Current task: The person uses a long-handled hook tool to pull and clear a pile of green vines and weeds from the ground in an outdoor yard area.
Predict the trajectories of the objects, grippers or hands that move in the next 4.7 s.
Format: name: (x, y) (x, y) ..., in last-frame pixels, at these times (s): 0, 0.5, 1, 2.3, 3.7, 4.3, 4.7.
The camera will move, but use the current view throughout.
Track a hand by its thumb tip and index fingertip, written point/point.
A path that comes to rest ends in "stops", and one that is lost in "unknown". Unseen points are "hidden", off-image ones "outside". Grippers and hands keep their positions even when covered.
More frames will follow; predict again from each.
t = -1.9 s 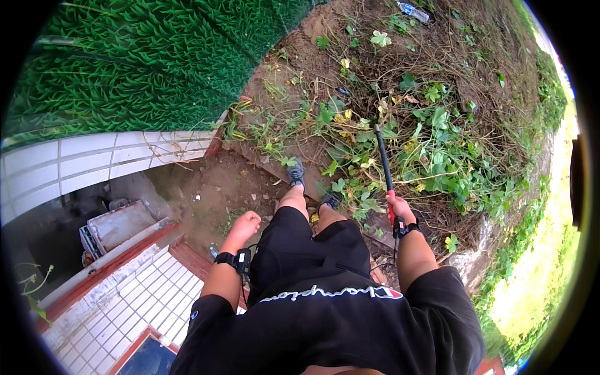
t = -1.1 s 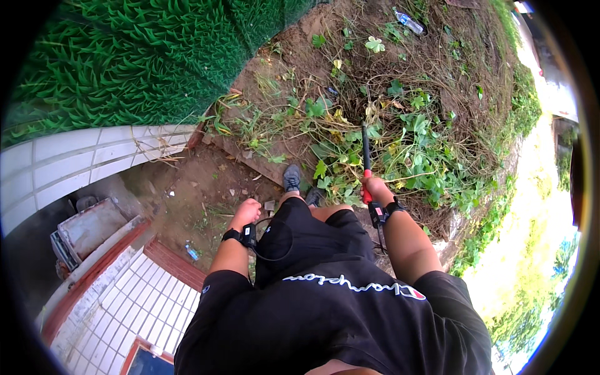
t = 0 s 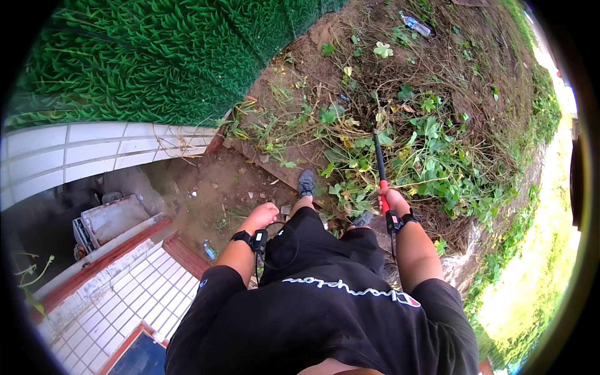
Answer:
long-handled sickle with black shaft and red grip: (380, 161) (386, 175) (407, 201) (410, 186) (468, 204) (539, 235) (528, 234)
pile of green vines and weeds: (417, 152) (417, 152) (417, 152) (417, 152) (430, 160) (441, 177) (422, 177)
left hand: (278, 211)/(278, 213) (279, 187)/(280, 189) (331, 208)/(330, 210) (339, 242)/(339, 244) (398, 252)/(397, 252) (413, 269)/(411, 269) (414, 275)/(413, 275)
right hand: (377, 190)/(379, 193) (380, 208)/(382, 207) (416, 250)/(417, 244) (419, 209)/(418, 206) (483, 240)/(484, 230) (542, 267)/(542, 261) (517, 242)/(516, 245)

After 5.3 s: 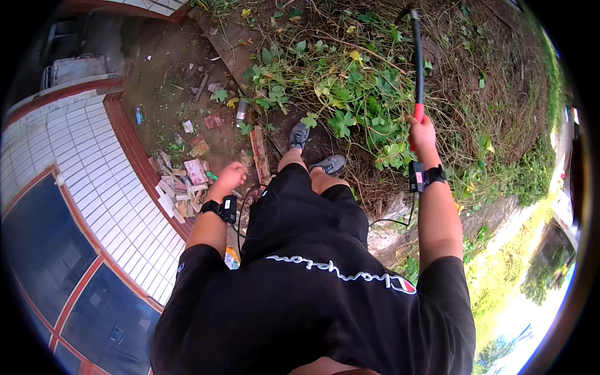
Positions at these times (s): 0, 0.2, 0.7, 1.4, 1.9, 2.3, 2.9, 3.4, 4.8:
long-handled sickle with black shaft and red grip: (419, 70) (306, 72) (314, 84) (300, 82) (369, 121) (474, 192) (419, 99) (363, 110) (340, 137)
pile of green vines and weeds: (352, 94) (352, 94) (352, 94) (351, 90) (374, 109) (407, 134) (379, 114) (379, 114) (333, 150)
left hand: (245, 170)/(246, 172) (245, 182)/(248, 183) (254, 220)/(256, 223) (257, 213)/(259, 213) (263, 193)/(264, 195) (273, 181)/(273, 184) (249, 196)/(251, 198) (234, 200)/(236, 201) (197, 196)/(197, 196)
right hand: (410, 117)/(412, 121) (335, 104)/(345, 105) (336, 93)/(342, 95) (328, 108)/(333, 105) (408, 152)/(414, 146) (478, 240)/(483, 239) (406, 136)/(406, 142) (358, 148)/(361, 148) (331, 165)/(331, 167)

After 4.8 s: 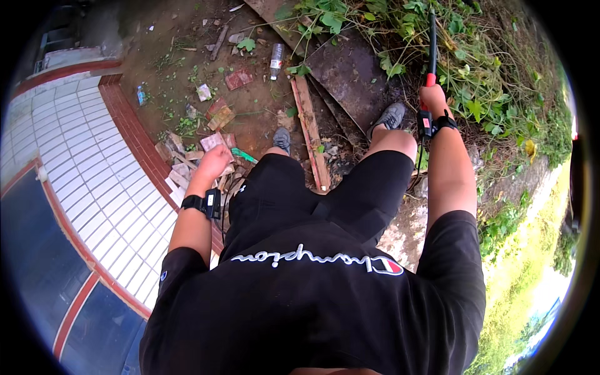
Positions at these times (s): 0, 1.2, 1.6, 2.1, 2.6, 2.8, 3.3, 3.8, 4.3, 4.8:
long-handled sickle with black shaft and red grip: (432, 49) (398, 161) (430, 205) (465, 270) (458, 190) (449, 143) (371, 45) (388, 121) (409, 325) (417, 165)
pile of green vines and weeds: (441, 52) (424, 75) (445, 108) (467, 146) (436, 99) stops
left hand: (228, 155)/(228, 157) (205, 171)/(207, 171) (244, 173)/(244, 173) (310, 214)/(309, 214) (249, 224)/(250, 227) (245, 202)/(245, 205) (203, 166)/(204, 168) (206, 143)/(208, 146) (230, 134)/(230, 135) (236, 155)/(237, 157)
right hand: (426, 88)/(426, 92) (362, 198)/(364, 198) (403, 249)/(408, 246) (444, 297)/(446, 295) (428, 227)/(431, 227) (424, 178)/(426, 179) (342, 62)/(343, 64) (362, 171)/(368, 170) (390, 307)/(389, 309) (387, 199)/(385, 198)

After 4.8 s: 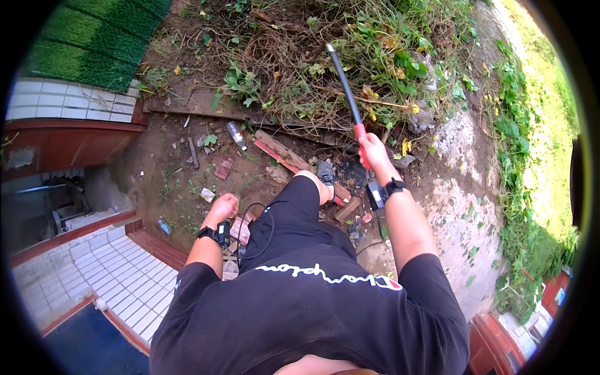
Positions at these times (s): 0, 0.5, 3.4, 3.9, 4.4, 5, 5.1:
long-handled sickle with black shaft and red grip: (349, 94) (310, 95) (490, 51) (505, 27) (492, 50) (501, 27) (498, 10)
pile of green vines and weeds: (356, 61) (356, 61) (417, 35) (451, 38) (394, 57) stops
left hand: (234, 203)/(236, 204) (273, 249)/(275, 250) (518, 191)/(519, 189) (508, 101)/(507, 101) (511, 137)/(511, 138) (493, 143)/(493, 144) (493, 133)/(493, 135)
right hand: (358, 138)/(359, 141) (340, 115)/(342, 113) (498, 50)/(494, 46) (522, 36)/(524, 37) (504, 61)/(505, 62) (518, 58)/(518, 56) (513, 48)/(513, 45)

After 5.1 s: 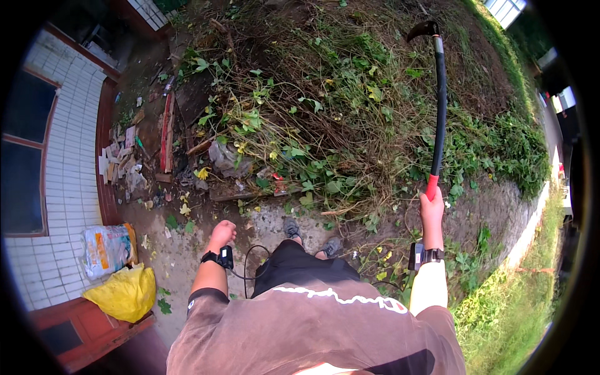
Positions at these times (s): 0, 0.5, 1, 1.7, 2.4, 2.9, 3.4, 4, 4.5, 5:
long-handled sickle with black shaft and red grip: (441, 117) (374, 58) (344, 26) (290, 139) (442, 258) (363, 123) (236, 85) (219, 90) (227, 84) (230, 79)
left hand: (233, 227)/(235, 230) (223, 221)/(225, 222) (201, 268)/(203, 270) (212, 236)/(214, 238) (241, 246)/(242, 248) (220, 233)/(222, 235) (219, 256)/(221, 257) (213, 259)/(215, 260) (204, 251)/(206, 252) (216, 270)/(218, 271)
right hand: (420, 195)/(425, 192) (369, 101)/(372, 104) (340, 51)/(343, 57) (295, 182)/(299, 182) (428, 299)/(432, 294) (356, 175)/(360, 176) (248, 113)/(250, 112) (228, 114)/(230, 114) (226, 102)/(228, 103) (235, 103)/(237, 103)

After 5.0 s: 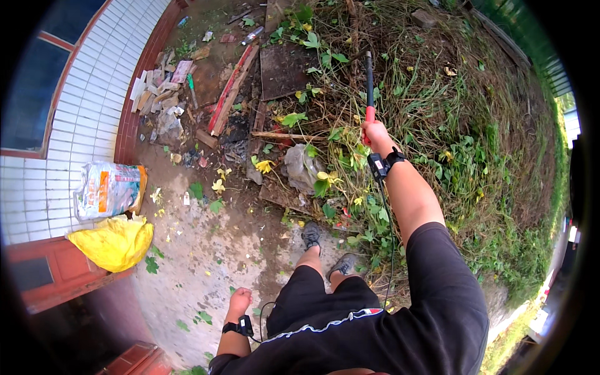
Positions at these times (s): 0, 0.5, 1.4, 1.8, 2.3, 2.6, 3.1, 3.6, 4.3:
long-handled sickle with black shaft and red grip: (369, 92) (357, 109) (498, 265) (477, 340) (440, 189) (384, 143) (376, 166) (377, 161) (340, 134)
pile of green vines and weeds: (403, 169) (403, 169) (420, 172) (408, 184) stops
left hand: (248, 293)/(250, 294) (245, 291)/(248, 292) (268, 273)/(269, 274) (310, 265)/(310, 267) (255, 269)/(257, 269) (242, 276)/(244, 277) (245, 275)/(246, 277) (251, 268)/(254, 270) (225, 283)/(227, 284)
right hand: (361, 125)/(363, 127) (351, 134)/(353, 136) (484, 300)/(482, 295) (454, 343)/(453, 344) (424, 230)/(425, 233) (374, 179)/(377, 183) (377, 210)/(379, 212) (374, 192)/(377, 195) (336, 154)/(340, 159)

